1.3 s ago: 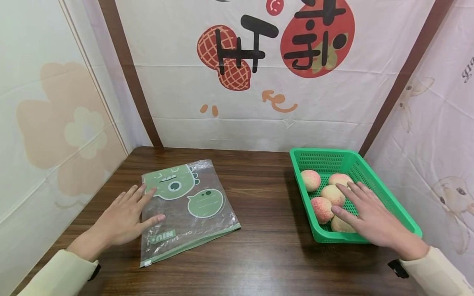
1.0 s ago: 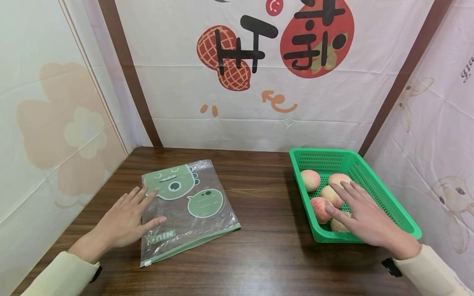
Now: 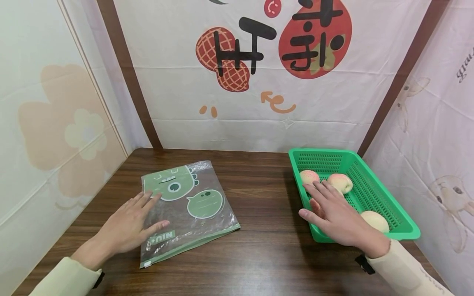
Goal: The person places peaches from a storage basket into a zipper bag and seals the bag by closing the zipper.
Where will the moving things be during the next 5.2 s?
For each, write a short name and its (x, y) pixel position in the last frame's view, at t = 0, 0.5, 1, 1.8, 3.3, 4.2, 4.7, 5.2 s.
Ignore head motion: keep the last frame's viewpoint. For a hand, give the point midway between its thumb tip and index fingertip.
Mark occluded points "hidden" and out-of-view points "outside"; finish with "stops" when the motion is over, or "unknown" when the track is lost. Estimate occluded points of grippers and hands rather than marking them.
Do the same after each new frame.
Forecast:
left hand: (155, 208) (156, 209) (158, 211) (161, 214) (170, 235) (170, 245) (169, 249) (166, 253)
right hand: (293, 197) (282, 201) (273, 205) (259, 210) (237, 229) (226, 232) (219, 236) (217, 239)

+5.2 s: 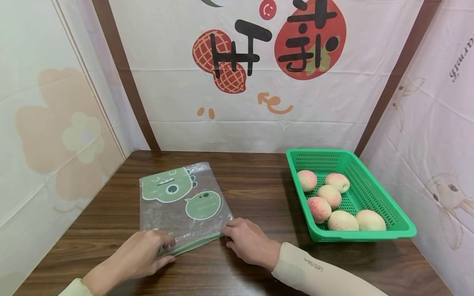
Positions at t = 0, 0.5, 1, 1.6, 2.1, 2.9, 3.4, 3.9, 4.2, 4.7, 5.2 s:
clear zipper bag with green cartoon print: (184, 212) (185, 212) (188, 211) (201, 210) (213, 209) (226, 212) (229, 212) (230, 212) (229, 211) (226, 208) (223, 208)
left hand: (164, 255) (162, 257) (162, 259) (169, 257) (180, 255) (192, 259) (196, 259) (196, 254) (197, 251) (199, 249) (199, 248)
right hand: (215, 240) (217, 243) (219, 244) (229, 247) (238, 249) (256, 253) (258, 254) (239, 253) (232, 260) (237, 257) (238, 257)

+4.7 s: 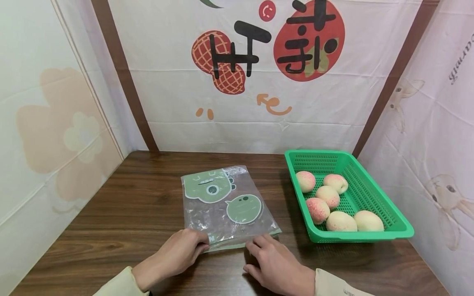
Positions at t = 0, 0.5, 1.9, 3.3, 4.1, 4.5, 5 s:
left hand: (198, 249) (197, 248) (195, 225) (196, 218) (199, 223) stops
right hand: (236, 257) (237, 258) (233, 262) (235, 264) (238, 250) (242, 243) (250, 235)

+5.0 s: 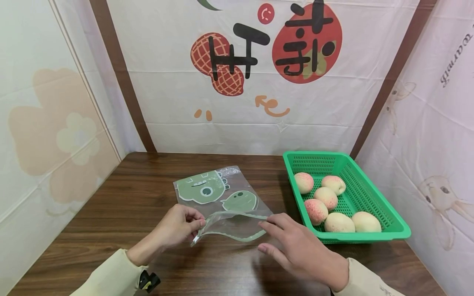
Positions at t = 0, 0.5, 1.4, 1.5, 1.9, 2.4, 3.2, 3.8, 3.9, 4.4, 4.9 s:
right hand: (249, 236) (262, 222) (281, 196) (282, 194) (288, 183) (293, 172) (298, 185) (300, 198) (300, 200) (300, 203) (300, 206)

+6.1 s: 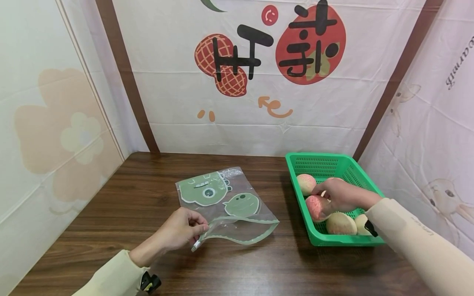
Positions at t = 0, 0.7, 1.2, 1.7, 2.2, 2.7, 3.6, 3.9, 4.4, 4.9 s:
pink and yellow peach: (318, 208) (317, 199) (316, 193) (313, 188) (305, 189) (299, 190) (290, 198) (285, 202) (279, 208) (273, 213)
right hand: (305, 207) (308, 197) (308, 192) (305, 187) (298, 189) (293, 189) (282, 198) (278, 201) (271, 207) (266, 212)

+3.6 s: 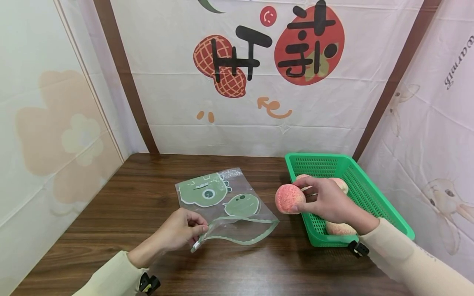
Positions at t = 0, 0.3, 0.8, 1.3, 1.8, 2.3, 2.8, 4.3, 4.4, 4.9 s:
pink and yellow peach: (290, 199) (285, 203) (279, 209) (273, 214) (268, 219) (260, 224) (254, 228) (244, 229) stops
right hand: (282, 199) (278, 201) (271, 208) (266, 213) (261, 218) (253, 223) (248, 227) (237, 227) stops

